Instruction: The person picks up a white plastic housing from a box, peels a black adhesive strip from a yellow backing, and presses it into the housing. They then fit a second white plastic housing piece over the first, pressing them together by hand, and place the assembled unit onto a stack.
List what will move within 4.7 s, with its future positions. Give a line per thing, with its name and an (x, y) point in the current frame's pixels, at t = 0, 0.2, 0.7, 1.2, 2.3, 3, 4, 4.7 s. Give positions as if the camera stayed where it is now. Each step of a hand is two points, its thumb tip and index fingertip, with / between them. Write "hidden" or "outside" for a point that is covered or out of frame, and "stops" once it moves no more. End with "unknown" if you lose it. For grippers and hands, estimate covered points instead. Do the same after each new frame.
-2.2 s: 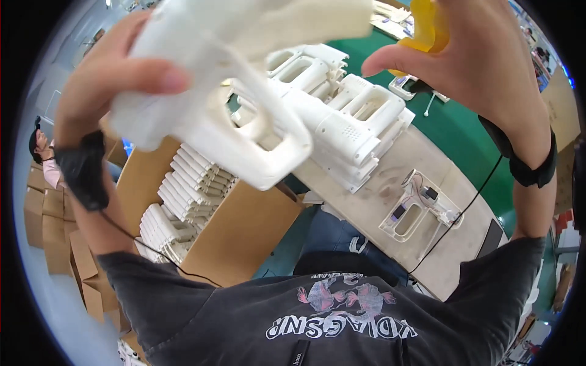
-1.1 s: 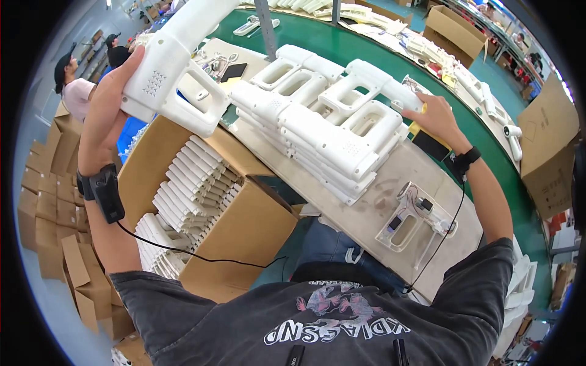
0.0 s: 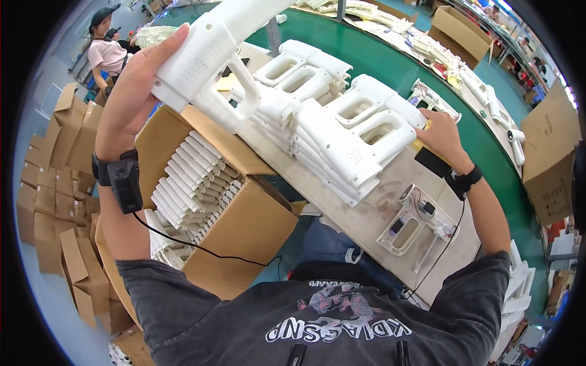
white housing shell with vents: (212, 53) (227, 51) (278, 36) (386, 67) (373, 100) (373, 100) (371, 94) (411, 220)
yellow backing sheet with black adhesive strips: (428, 157) (423, 157) (450, 116) (441, 133) (480, 164) (420, 258) (356, 251) (397, 256)
left hand: (179, 27)/(200, 42) (192, 28)/(210, 45) outside/(267, 1) (322, 3)/(320, 15) (363, 207)/(387, 176) (418, 267)/(419, 247) (343, 254)/(354, 241) (380, 236)/(384, 235)
right hand: (411, 127)/(418, 116) (406, 127)/(411, 112) (434, 93)/(448, 57) (418, 103)/(427, 72) (481, 120)/(475, 132) (432, 216)/(422, 221) (400, 150)/(380, 137) (450, 260)/(473, 233)

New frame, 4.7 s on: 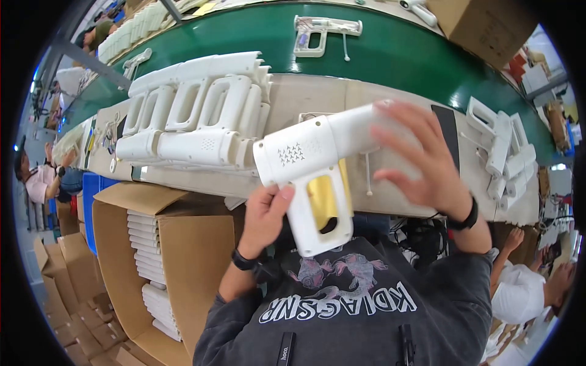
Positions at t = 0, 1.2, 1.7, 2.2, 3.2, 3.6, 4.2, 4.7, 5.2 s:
white housing shell with vents: (319, 151) (337, 132) (337, 130) (334, 131) (359, 157) (398, 195) (449, 178) (543, 213) (521, 205)
open white housing with motor and wires: (316, 117) hidden hidden hidden (373, 130) (433, 177) hidden hidden hidden
yellow backing sheet with black adhesive strips: (325, 197) (286, 189) (297, 176) (306, 172) (311, 186) (346, 201) (339, 172) (326, 175) (335, 161)
left hand: (287, 190)/(298, 185) (266, 155)/(259, 176) (292, 148)/(293, 123) (306, 126)/(296, 126) (323, 152)/(320, 127) (362, 182)/(372, 139) (351, 126)/(354, 127) (329, 129)/(331, 137) (318, 128)/(319, 123)
right hand: (382, 169)/(376, 122) (378, 147)/(372, 114) (379, 143)/(373, 111) (377, 144)/(372, 113) (407, 171)/(408, 133) (435, 228)/(461, 203) (470, 212)/(473, 205) (532, 233)/(530, 227) (516, 209)/(509, 216)

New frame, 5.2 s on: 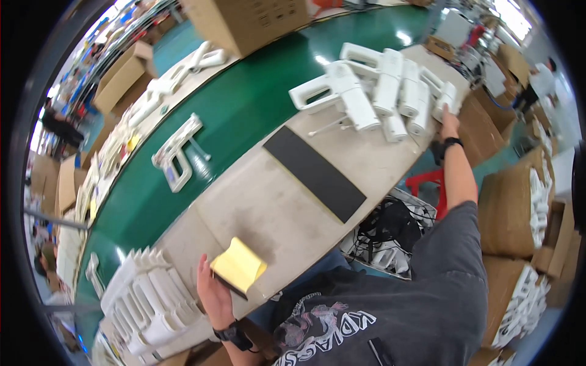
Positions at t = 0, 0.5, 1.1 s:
yellow backing sheet with black adhesive strips: (237, 267) (243, 256) (240, 277)
open white housing with motor and tube: (177, 151) (177, 151) (183, 140)
left hand: (202, 264)/(206, 252) (227, 268)/(214, 259) (232, 295)/(233, 287)
right hand: (443, 102)/(443, 112) (253, 192)/(242, 181) (199, 161)/(199, 156)

